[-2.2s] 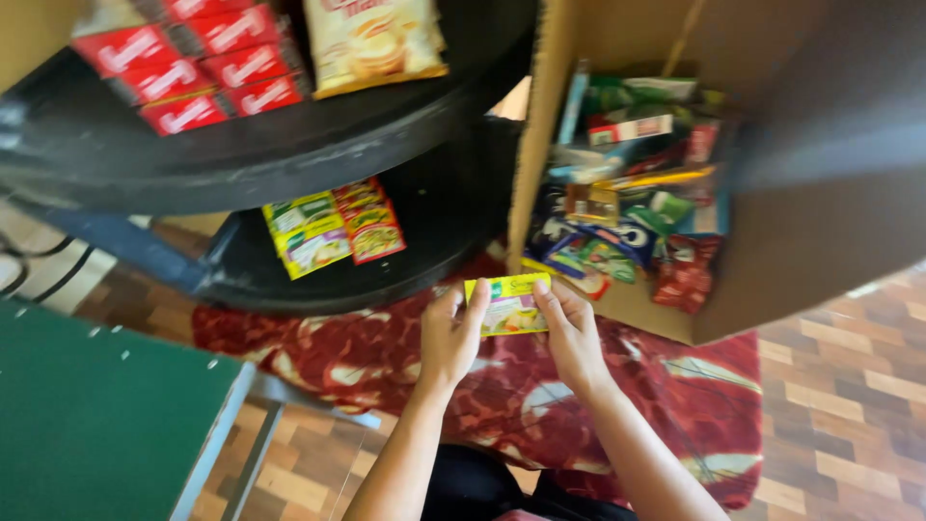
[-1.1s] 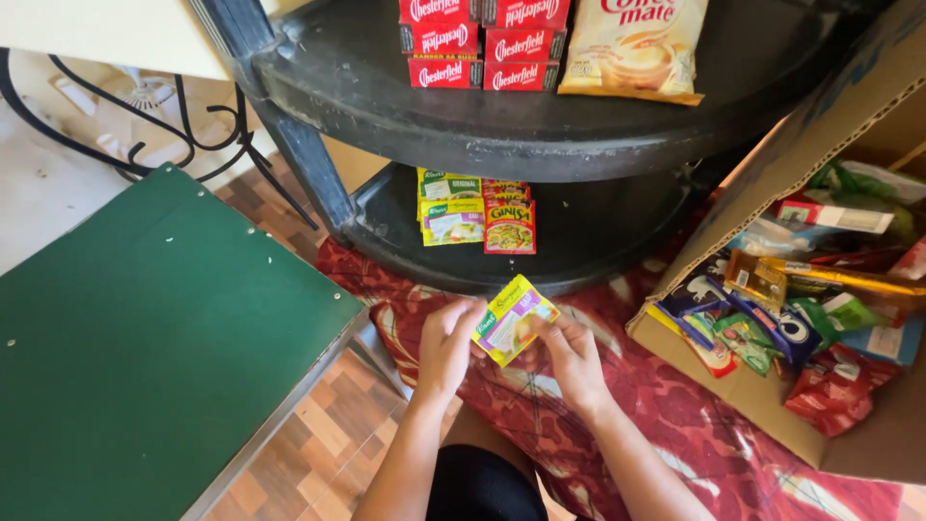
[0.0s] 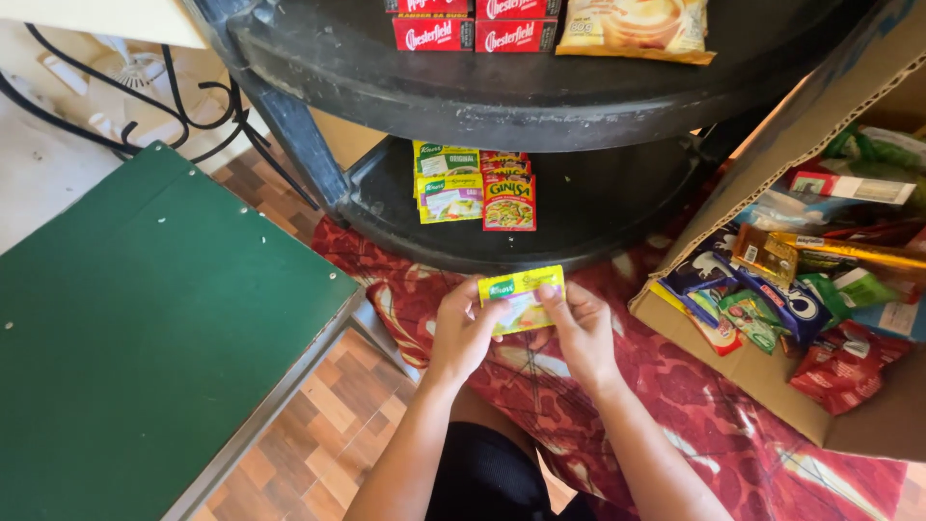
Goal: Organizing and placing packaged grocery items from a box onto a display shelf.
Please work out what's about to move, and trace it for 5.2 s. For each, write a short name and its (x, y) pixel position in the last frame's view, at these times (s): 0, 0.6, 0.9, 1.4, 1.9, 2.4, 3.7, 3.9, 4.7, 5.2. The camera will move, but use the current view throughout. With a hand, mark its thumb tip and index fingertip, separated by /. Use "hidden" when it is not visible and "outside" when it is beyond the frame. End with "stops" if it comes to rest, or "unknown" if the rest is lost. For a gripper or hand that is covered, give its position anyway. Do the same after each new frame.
yellow Knorr sachet with purple label: (522, 300) (512, 307) (512, 313) (513, 308) (516, 285) (488, 249) (451, 234) stops
left hand: (508, 300)/(511, 289) (505, 288)/(508, 289) (513, 293)/(516, 292) (493, 279)/(491, 294) (485, 286)/(482, 267) (457, 269)/(456, 257) (445, 269)/(438, 249) (444, 270)/(437, 249) (445, 273)/(435, 248) (446, 270)/(432, 237)
right hand: (547, 290)/(530, 300) (537, 292)/(526, 306) (535, 298)/(526, 300) (536, 294)/(542, 317) (549, 282)/(549, 264) (513, 266)/(514, 255) (463, 260)/(464, 252) (461, 260)/(462, 252) stops

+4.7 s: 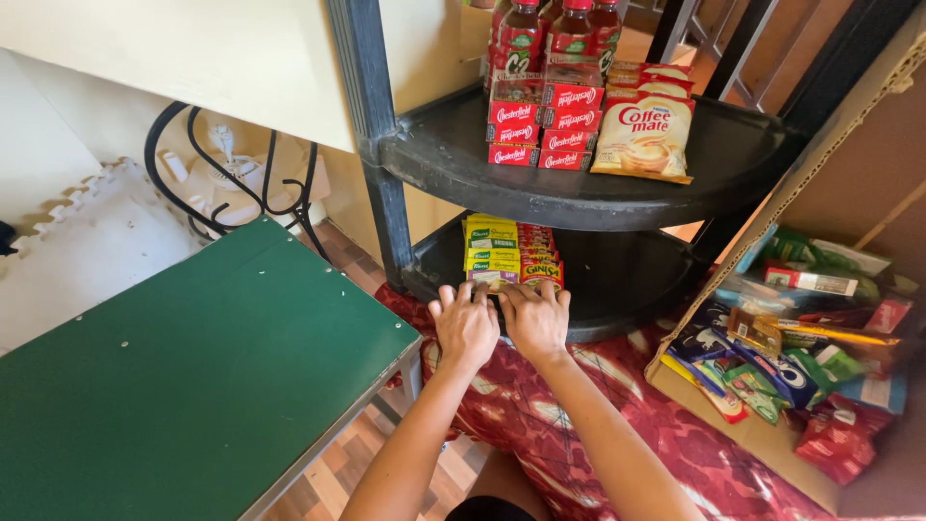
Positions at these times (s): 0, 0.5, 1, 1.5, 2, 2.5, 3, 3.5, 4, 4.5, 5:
blue Oreo pack: (777, 370) (777, 370) (777, 370) (777, 370) (777, 370) (777, 370) (777, 370) (745, 335) (723, 363) (684, 415) (684, 415)
small green snack packet: (754, 391) (754, 391) (754, 391) hidden hidden hidden (720, 414) (725, 375) (736, 419) (749, 471) outside
left hand: (489, 305)/(482, 286) (490, 303)/(480, 278) (583, 331)/(585, 291) (711, 379)/(711, 358) (731, 404)/(752, 377) (747, 413)/(771, 358) (717, 411)/(727, 400) (708, 359)/(734, 352) (724, 455)/(733, 398) (781, 279)/(796, 265) (810, 298)/(774, 232)
right hand: (502, 296)/(505, 289) (503, 297)/(506, 285) (594, 311)/(593, 300) (735, 352)/(731, 344) (791, 378)/(805, 353) (766, 371)/(779, 373) (776, 389)/(771, 384) (778, 367)/(804, 351) (736, 400)/(739, 399) (705, 407)/(726, 408) (775, 517)/(751, 485)

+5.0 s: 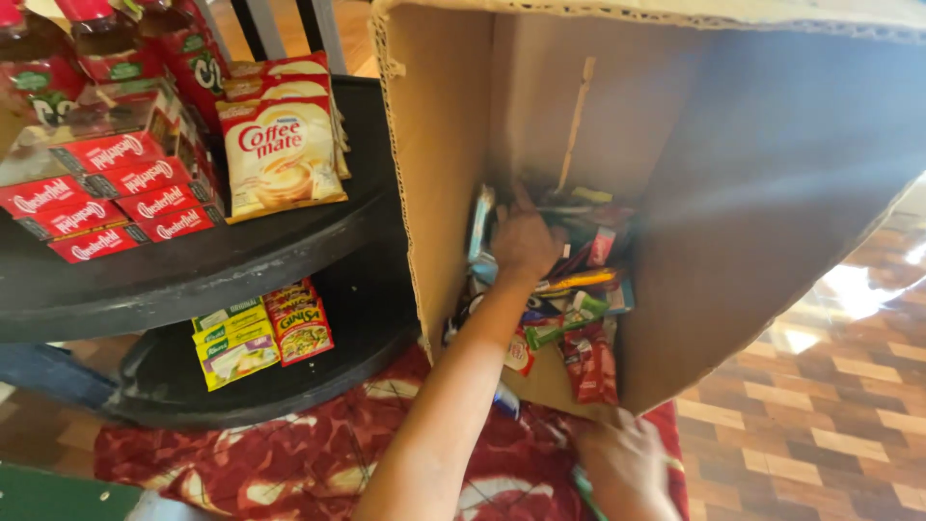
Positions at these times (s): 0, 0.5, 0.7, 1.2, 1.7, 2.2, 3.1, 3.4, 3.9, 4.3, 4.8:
green Milo sachet: hidden hidden hidden (492, 243) (503, 265) (490, 302) (472, 348) (365, 407) (317, 430) (315, 433) (323, 435)
red and white cigarette box: hidden hidden hidden (521, 275) (529, 311) (497, 360) hidden hidden hidden hidden hidden
small green snack packet: (586, 489) (655, 485) (655, 485) (655, 485) hidden hidden hidden hidden hidden hidden hidden
long orange snack pack: (579, 281) (576, 295) (586, 303) (596, 286) stops
left hand: (559, 232)/(509, 180) (535, 253)/(527, 231) (531, 276)/(537, 252) (492, 280)/(503, 259) (490, 297)/(502, 282) (465, 330)/(467, 327) (404, 361)/(420, 352) (321, 404)/(341, 413) (276, 423)/(301, 414) (270, 419)/(298, 417) (264, 417)/(295, 434)
right hand: (597, 450)/(575, 426) (569, 303)/(566, 301) (541, 329)/(535, 327) (539, 307)/(526, 301) (583, 305)/(569, 301) (520, 359)/(515, 338) (500, 337)/(483, 327) (398, 366)/(378, 370) (325, 385)/(318, 402) (328, 381)/(316, 398) (341, 381)/(324, 395)

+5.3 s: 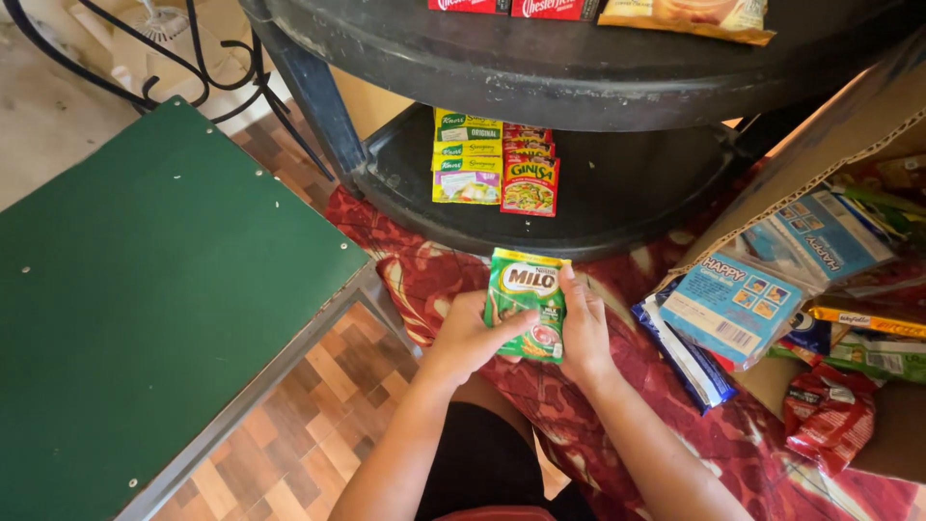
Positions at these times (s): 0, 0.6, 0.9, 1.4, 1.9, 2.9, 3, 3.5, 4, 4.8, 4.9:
left hand: (532, 313)/(534, 313) (503, 282)/(513, 293) (495, 268)/(502, 277) (497, 273)/(506, 288) (490, 272)/(518, 284) (540, 328)/(534, 286) (538, 328)/(534, 284) (512, 282)/(515, 292) (506, 273)/(505, 296) (544, 338)/(536, 311) (549, 332)/(537, 305)
right hand: (571, 270)/(543, 278) (549, 282)/(529, 271) (545, 286)/(527, 291) (553, 279)/(529, 285) (556, 281)/(530, 285) (565, 272)/(545, 285) (565, 273)/(547, 287) (566, 270)/(546, 273) (566, 273)/(552, 283) (570, 264)/(553, 284) (575, 261)/(557, 282)

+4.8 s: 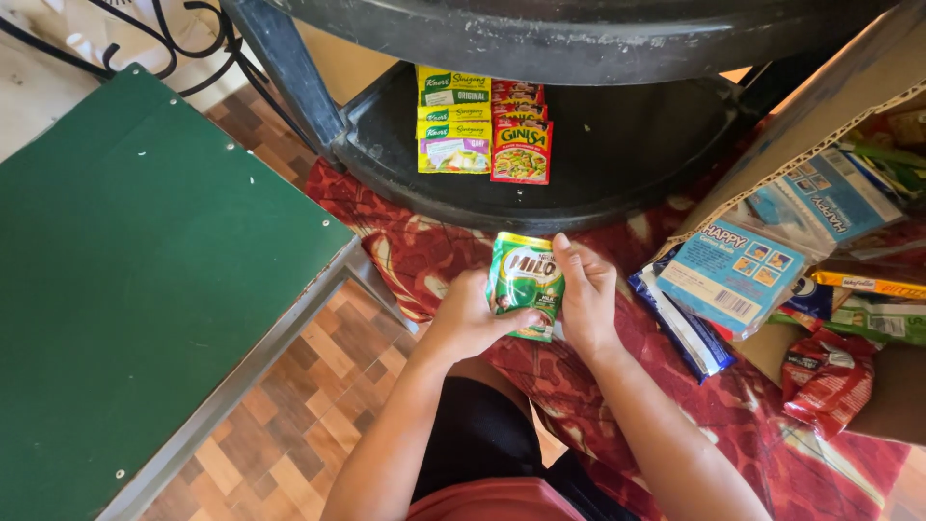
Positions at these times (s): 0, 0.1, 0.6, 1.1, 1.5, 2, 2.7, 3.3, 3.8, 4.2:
green Milo sachet: (527, 285) (530, 281) (566, 256) (562, 251) (553, 252) (549, 258) (519, 246) (407, 165) (385, 153) (392, 154)
left hand: (537, 320)/(528, 291) (542, 313)/(530, 285) (531, 274)/(540, 260) (527, 276)/(533, 248) (534, 279)/(536, 236) (537, 291)/(532, 223) (518, 278)/(504, 209) (412, 184)/(396, 155) (395, 212)/(395, 172) (409, 204)/(397, 168)
right hand: (564, 241)/(546, 262) (569, 238)/(551, 260) (613, 213)/(595, 230) (621, 209)/(593, 212) (591, 225)/(588, 213) (577, 230)/(564, 230) (568, 227)/(567, 208) (446, 202)/(431, 182) (428, 201)/(416, 173) (423, 199)/(417, 170)

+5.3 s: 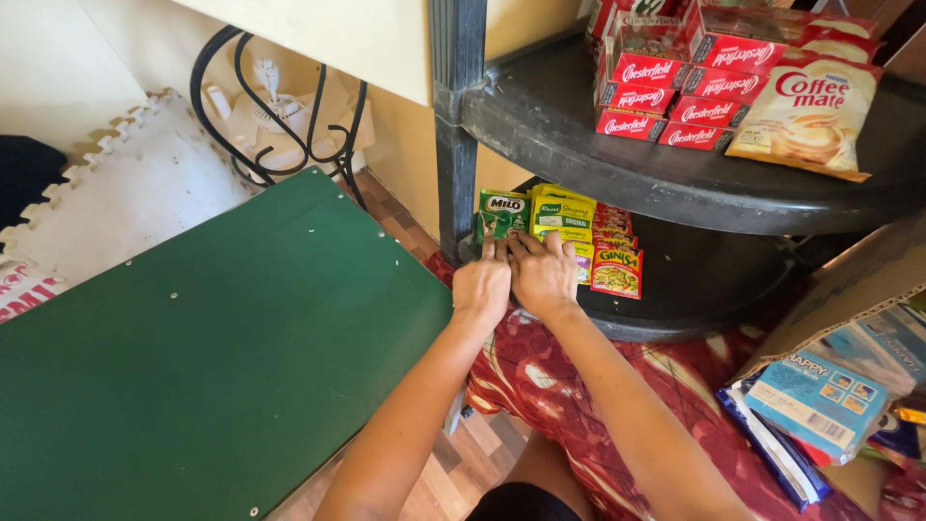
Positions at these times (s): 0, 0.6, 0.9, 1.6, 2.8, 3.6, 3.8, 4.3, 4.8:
light blue Happy pack: (817, 402) (817, 402) (817, 402) (817, 402) (817, 402) (812, 382) (825, 385) (833, 387) (845, 390)
left hand: (497, 266)/(495, 241) (493, 268)/(488, 238) (491, 275)/(489, 246) (493, 284)/(493, 244) (604, 312)/(608, 295) (730, 394)/(732, 377) (747, 398)/(746, 359) (778, 428)/(785, 370) (797, 443)/(824, 370)
right hand: (512, 260)/(512, 240) (513, 260)/(513, 239) (513, 258)/(515, 243) (514, 258)/(514, 241) (620, 301)/(618, 281) (812, 378)/(806, 363) (878, 401)/(875, 389) (847, 402)/(855, 387) (820, 403)/(836, 384)

